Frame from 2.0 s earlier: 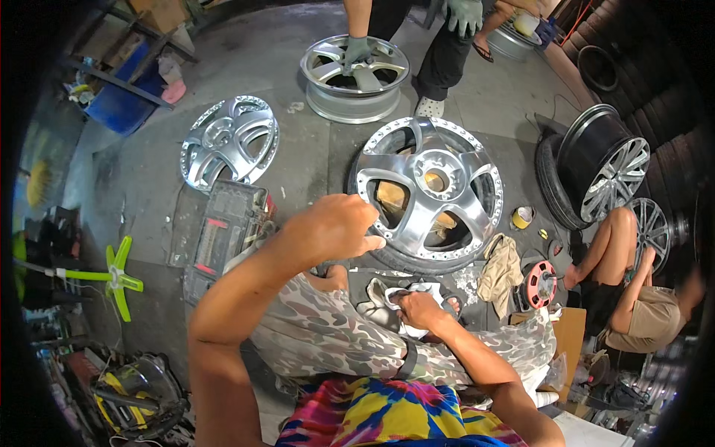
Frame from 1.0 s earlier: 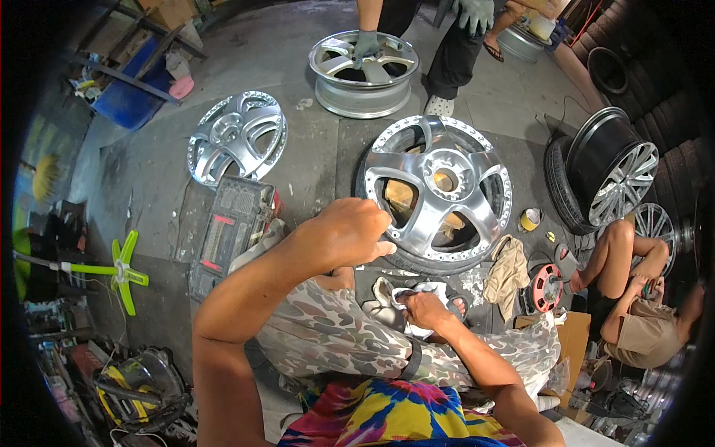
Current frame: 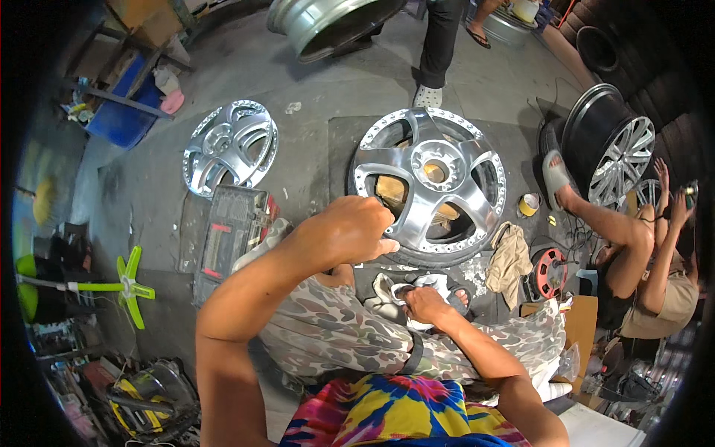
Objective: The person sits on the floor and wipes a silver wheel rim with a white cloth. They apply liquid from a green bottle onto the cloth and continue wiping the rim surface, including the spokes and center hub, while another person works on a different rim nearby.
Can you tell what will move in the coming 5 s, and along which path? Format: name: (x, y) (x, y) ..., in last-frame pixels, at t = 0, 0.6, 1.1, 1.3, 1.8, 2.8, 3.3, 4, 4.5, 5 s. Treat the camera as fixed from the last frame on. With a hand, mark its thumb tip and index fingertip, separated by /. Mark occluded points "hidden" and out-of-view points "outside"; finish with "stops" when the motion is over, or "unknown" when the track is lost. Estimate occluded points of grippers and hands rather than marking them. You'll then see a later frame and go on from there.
white cloth: (425, 297) (426, 298) (439, 288) (430, 287) (422, 292) (390, 265) (390, 260) (387, 255) (391, 258) (391, 275)
green bottle with black cap: hidden hidden (279, 243) (278, 243) (293, 240) (337, 232) (358, 242) (355, 238) (358, 241) (340, 247)
left hand: (390, 249)/(381, 226) (331, 145)/(321, 132) (292, 262)/(279, 258) (287, 248)/(272, 249) (305, 246)/(304, 250) (341, 254)/(342, 240) (346, 264)/(347, 244) (343, 260)/(345, 240) (345, 260)/(352, 241) (330, 265)/(351, 236)
right hand: (404, 308)/(404, 300) (411, 306)/(409, 297) (412, 314)/(413, 313) (405, 313)/(403, 311) (393, 310)/(392, 296) (390, 275)/(389, 259) (392, 271)/(392, 246) (396, 270)/(392, 244) (397, 274)/(393, 251) (397, 269)/(392, 259)

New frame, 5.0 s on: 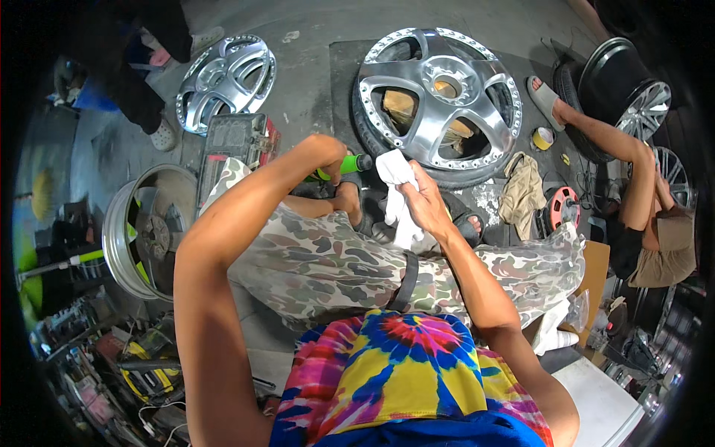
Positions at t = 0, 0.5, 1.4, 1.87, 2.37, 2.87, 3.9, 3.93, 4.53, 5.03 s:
white cloth: (397, 192) (393, 197) (396, 199) (388, 195) (418, 181) (420, 177) (428, 181) (428, 184) (435, 199) (415, 183)
green bottle with black cap: (341, 167) (341, 170) (346, 171) (345, 164) (335, 146) (318, 128) (303, 117) (303, 117) (299, 120) (304, 118)
left hand: (330, 186)/(353, 155) (329, 192)/(333, 166) (331, 191)/(323, 164) (337, 179)/(346, 162) (339, 165)/(338, 146) (327, 146)/(317, 130) (314, 129)/(311, 114) (314, 129)/(312, 114) (311, 131)/(308, 116) (317, 130)/(315, 116)
right hand: (402, 185)/(397, 175) (397, 190)/(390, 178) (396, 189)/(388, 173) (392, 196)/(383, 179) (422, 195)/(413, 173) (425, 180)/(406, 158) (431, 180)/(411, 158) (434, 182)/(415, 160) (439, 185)/(419, 165) (409, 170)/(397, 151)

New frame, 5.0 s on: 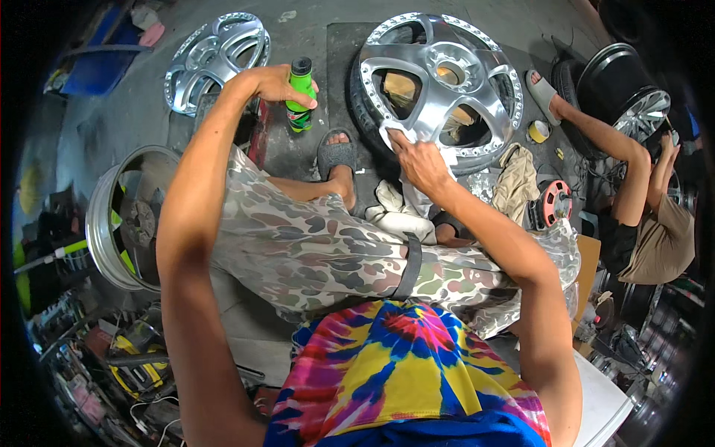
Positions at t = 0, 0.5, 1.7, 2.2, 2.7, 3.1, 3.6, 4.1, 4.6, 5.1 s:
white cloth: (411, 168) (382, 150) (395, 166) (433, 186) (417, 183) (444, 187) (450, 185) (443, 188) (446, 188) (409, 173)
green bottle with black cap: (299, 96) (297, 95) (290, 89) (305, 76) stops
left hand: (313, 109)/(310, 95) (311, 108)/(309, 94) (304, 98)/(302, 88) (319, 85)/(315, 75) stops
right hand: (405, 155)/(394, 135) (360, 99)/(364, 97) (410, 174)/(400, 145) (455, 193)/(450, 169) (434, 190)/(430, 165) (472, 181)/(477, 170) (479, 174)/(484, 165) (466, 182)/(470, 174) (471, 180)/(474, 171) (410, 184)/(413, 173)

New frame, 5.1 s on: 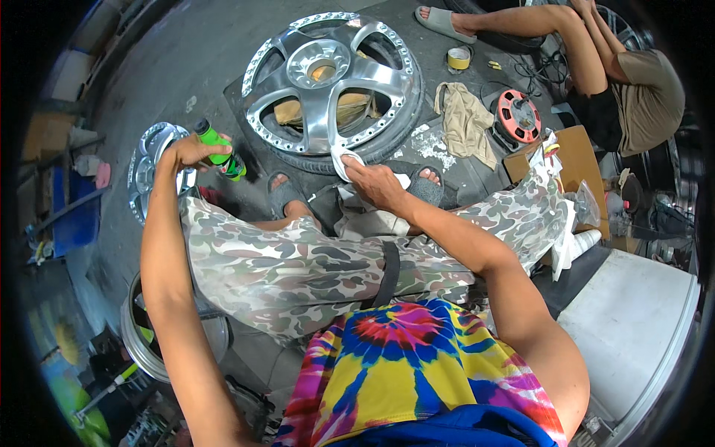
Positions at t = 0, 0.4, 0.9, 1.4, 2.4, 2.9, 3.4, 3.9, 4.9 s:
white cloth: (349, 173) (393, 166) (351, 167) (394, 166) (381, 171) (367, 172) (363, 196) (389, 188) (301, 195)
green bottle with black cap: (219, 151) (217, 152) (218, 148) (217, 149) (213, 157) (204, 157) (233, 223) (263, 276) (242, 194)
left hand: (229, 151)/(227, 144) (227, 152)/(225, 145) (228, 147)/(226, 142) (227, 148)/(225, 142) (223, 158)/(221, 150) (216, 157)/(214, 149) (216, 228)/(219, 214) (270, 269)/(263, 267) (234, 269)/(235, 260)
right hand: (356, 182)/(353, 172) (414, 139)/(412, 128) (355, 180)/(352, 172) (409, 139)/(409, 130) (391, 164)/(391, 153) (377, 176)/(374, 165) (361, 230)/(356, 223) (373, 230)/(363, 223) (285, 186)/(271, 174)

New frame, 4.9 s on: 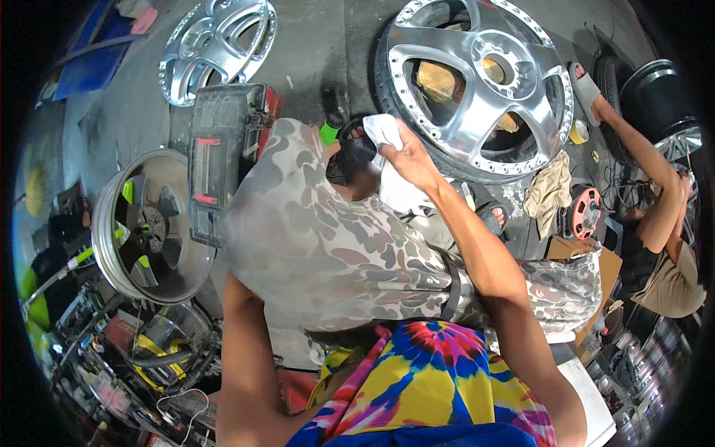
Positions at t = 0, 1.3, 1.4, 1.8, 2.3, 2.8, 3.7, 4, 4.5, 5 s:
white cloth: (393, 170) (364, 167) (363, 167) (367, 172) (439, 211) (460, 213) (491, 185) (491, 188) (493, 182) (468, 184)
green bottle with black cap: (330, 131) (312, 147) (313, 144) (311, 146) (308, 149) stops
left hand: (274, 213)/(275, 199) (243, 252)/(252, 233) (245, 251)/(255, 232) (261, 254)/(274, 234) (280, 261)/(286, 245) (393, 57)/(401, 20) (449, 112)/(417, 85) (463, 123)/(435, 111) (411, 65)/(408, 36) (432, 71)/(406, 42)
right hand: (381, 150)/(372, 127) (350, 145)/(340, 129) (348, 143)/(340, 129) (360, 156)/(349, 141) (444, 209)/(434, 203) (461, 195)/(453, 185) (518, 161)/(515, 147) (516, 167)/(516, 155) (499, 188)/(508, 169) (472, 197)/(474, 176)

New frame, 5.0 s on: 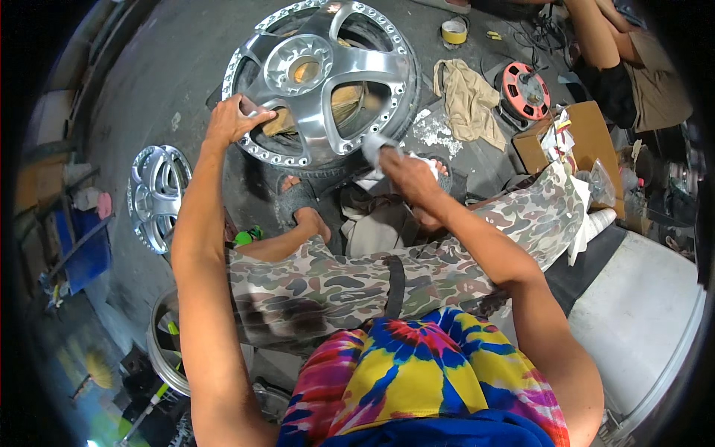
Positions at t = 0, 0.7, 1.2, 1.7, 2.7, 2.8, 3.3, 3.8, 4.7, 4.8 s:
white cloth: (380, 168) (363, 162) (373, 166) (352, 170) (339, 163) (337, 162) (343, 160) (327, 170) (321, 188) (315, 181)
left hand: (274, 116)/(246, 109) (331, 116)/(293, 130) (253, 92)/(232, 106) (224, 128)/(220, 136) (216, 139)/(216, 150) (219, 138)/(218, 149) (210, 145)/(212, 152) (205, 149)/(207, 157) (197, 162)/(201, 163) (204, 158)/(206, 160)
right hand: (393, 175)/(379, 157) (373, 170)/(360, 155) (387, 176)/(369, 161) (370, 177)/(341, 166) (364, 175)/(332, 165) (361, 175)/(329, 164) (366, 174)/(334, 164) (343, 180)/(317, 166) (276, 169)/(266, 156) (301, 180)/(283, 164)

